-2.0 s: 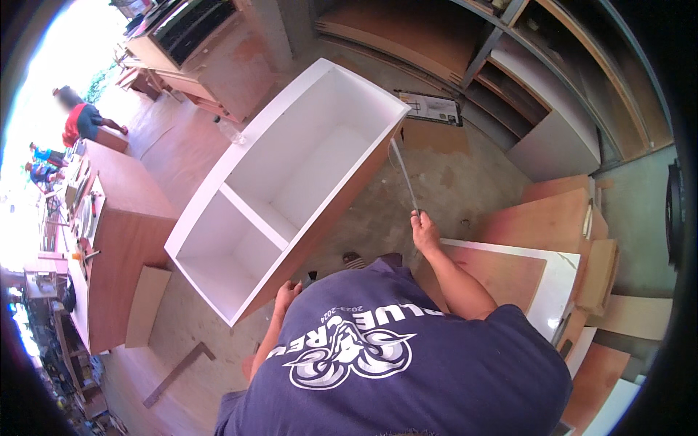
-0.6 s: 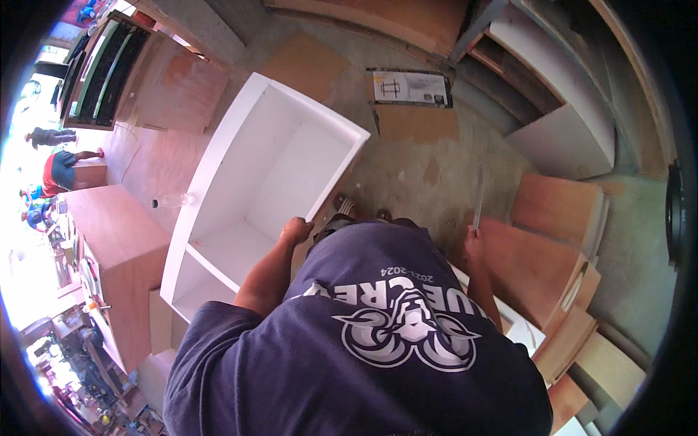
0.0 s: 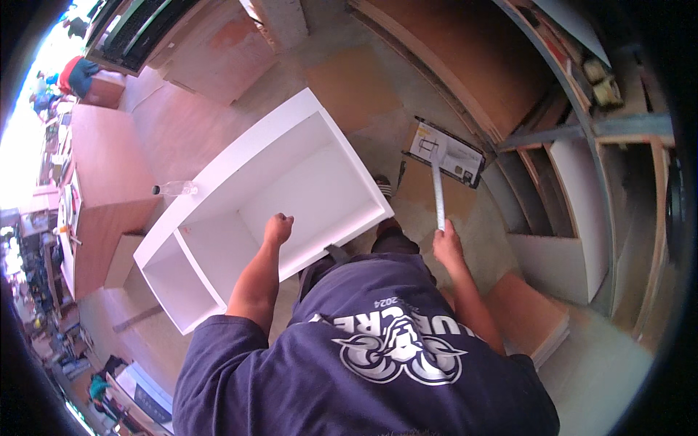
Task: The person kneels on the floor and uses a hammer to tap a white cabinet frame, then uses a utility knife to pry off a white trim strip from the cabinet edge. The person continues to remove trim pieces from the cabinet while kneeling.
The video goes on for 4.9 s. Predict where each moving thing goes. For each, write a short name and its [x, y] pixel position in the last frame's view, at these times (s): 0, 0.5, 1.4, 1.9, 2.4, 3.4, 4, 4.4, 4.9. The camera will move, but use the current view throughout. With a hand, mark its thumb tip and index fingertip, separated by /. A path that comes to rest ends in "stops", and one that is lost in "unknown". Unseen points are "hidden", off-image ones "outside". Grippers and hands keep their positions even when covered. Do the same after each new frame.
long flat metal file: [438, 196] [367, 140] [332, 116] [332, 114] [334, 118] [335, 122] [331, 119] [340, 127] [343, 134]
left hand: [291, 217]/[285, 221] [304, 148]/[290, 139] [321, 122]/[328, 108] [324, 123]/[328, 110] [327, 124]/[331, 110] [326, 126]/[330, 110] [324, 125]/[327, 111] [325, 129]/[333, 113] [328, 133]/[332, 120]
right hand: [437, 232]/[440, 226] [389, 173]/[388, 167] [350, 137]/[351, 132] [349, 134]/[350, 131] [351, 138]/[353, 133] [350, 146]/[353, 138] [343, 140]/[345, 134] [358, 152]/[359, 145] [362, 163]/[365, 157]

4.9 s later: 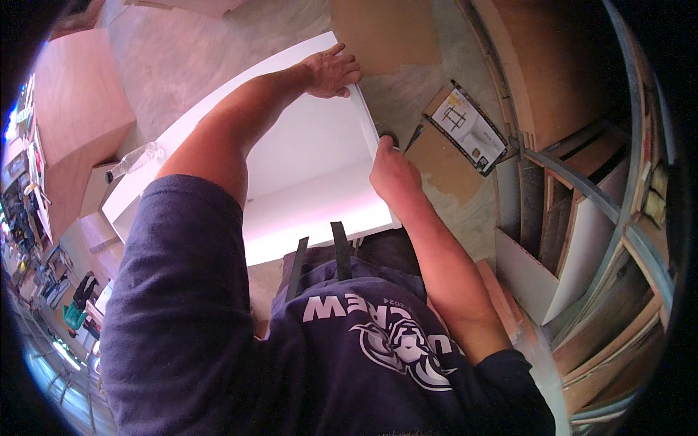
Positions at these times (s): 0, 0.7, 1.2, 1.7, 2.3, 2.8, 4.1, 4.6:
long flat metal file: [368, 112] [366, 112] [367, 110] [380, 139] [378, 144] [382, 144] [421, 142] [395, 180]
left hand: [345, 93]/[354, 76] [349, 92]/[352, 78] [349, 89]/[354, 73] [355, 118]/[364, 96] [360, 124]/[366, 107] [364, 124]/[369, 110] [359, 123]/[384, 89] [374, 162]/[384, 143]
right hand: [383, 162]/[388, 154] [380, 161]/[389, 139] [378, 155]/[383, 142] [393, 181]/[400, 171] [392, 189]/[400, 181] [394, 189]/[401, 180] [423, 192]/[429, 186] [406, 222]/[413, 216]

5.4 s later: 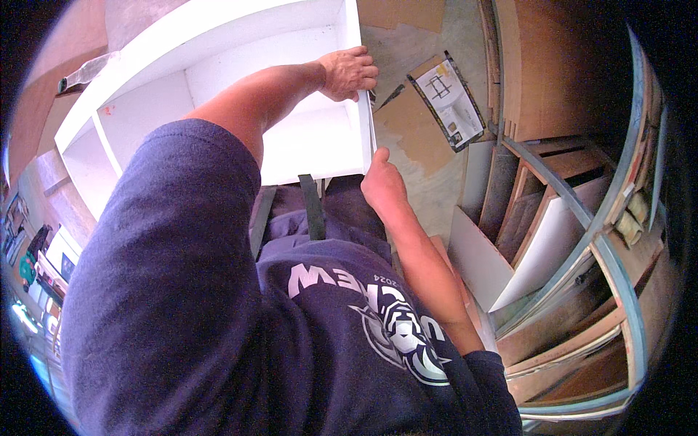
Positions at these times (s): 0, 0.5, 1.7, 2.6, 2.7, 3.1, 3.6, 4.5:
long flat metal file: [372, 122] [371, 119] [373, 143] [371, 148] [371, 144] [370, 140] [404, 142] [371, 166]
left hand: [356, 99]/[364, 84] [357, 99]/[365, 85] [352, 130]/[369, 110] [357, 134]/[366, 119] [357, 132]/[367, 118] [356, 129]/[367, 116] [351, 117]/[394, 87] [355, 150]/[368, 135]
right hand: [375, 171]/[382, 162] [372, 165]/[380, 156] [376, 191]/[383, 181] [372, 186]/[380, 182] [372, 184]/[380, 180] [367, 175]/[375, 172] [397, 190]/[404, 187] [374, 203]/[379, 199]

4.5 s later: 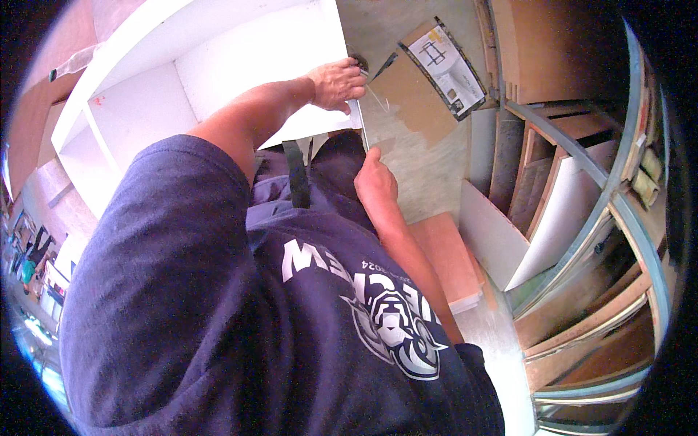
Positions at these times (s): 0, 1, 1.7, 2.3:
long flat metal file: [362, 123] [362, 120] [422, 134] hidden
left hand: [344, 110]/[356, 93] [348, 113]/[357, 93] [335, 109]/[360, 77] [360, 138]/[365, 131]
right hand: [369, 162]/[374, 159] [365, 153]/[372, 151] [418, 172]/[424, 169] [447, 141]/[452, 133]

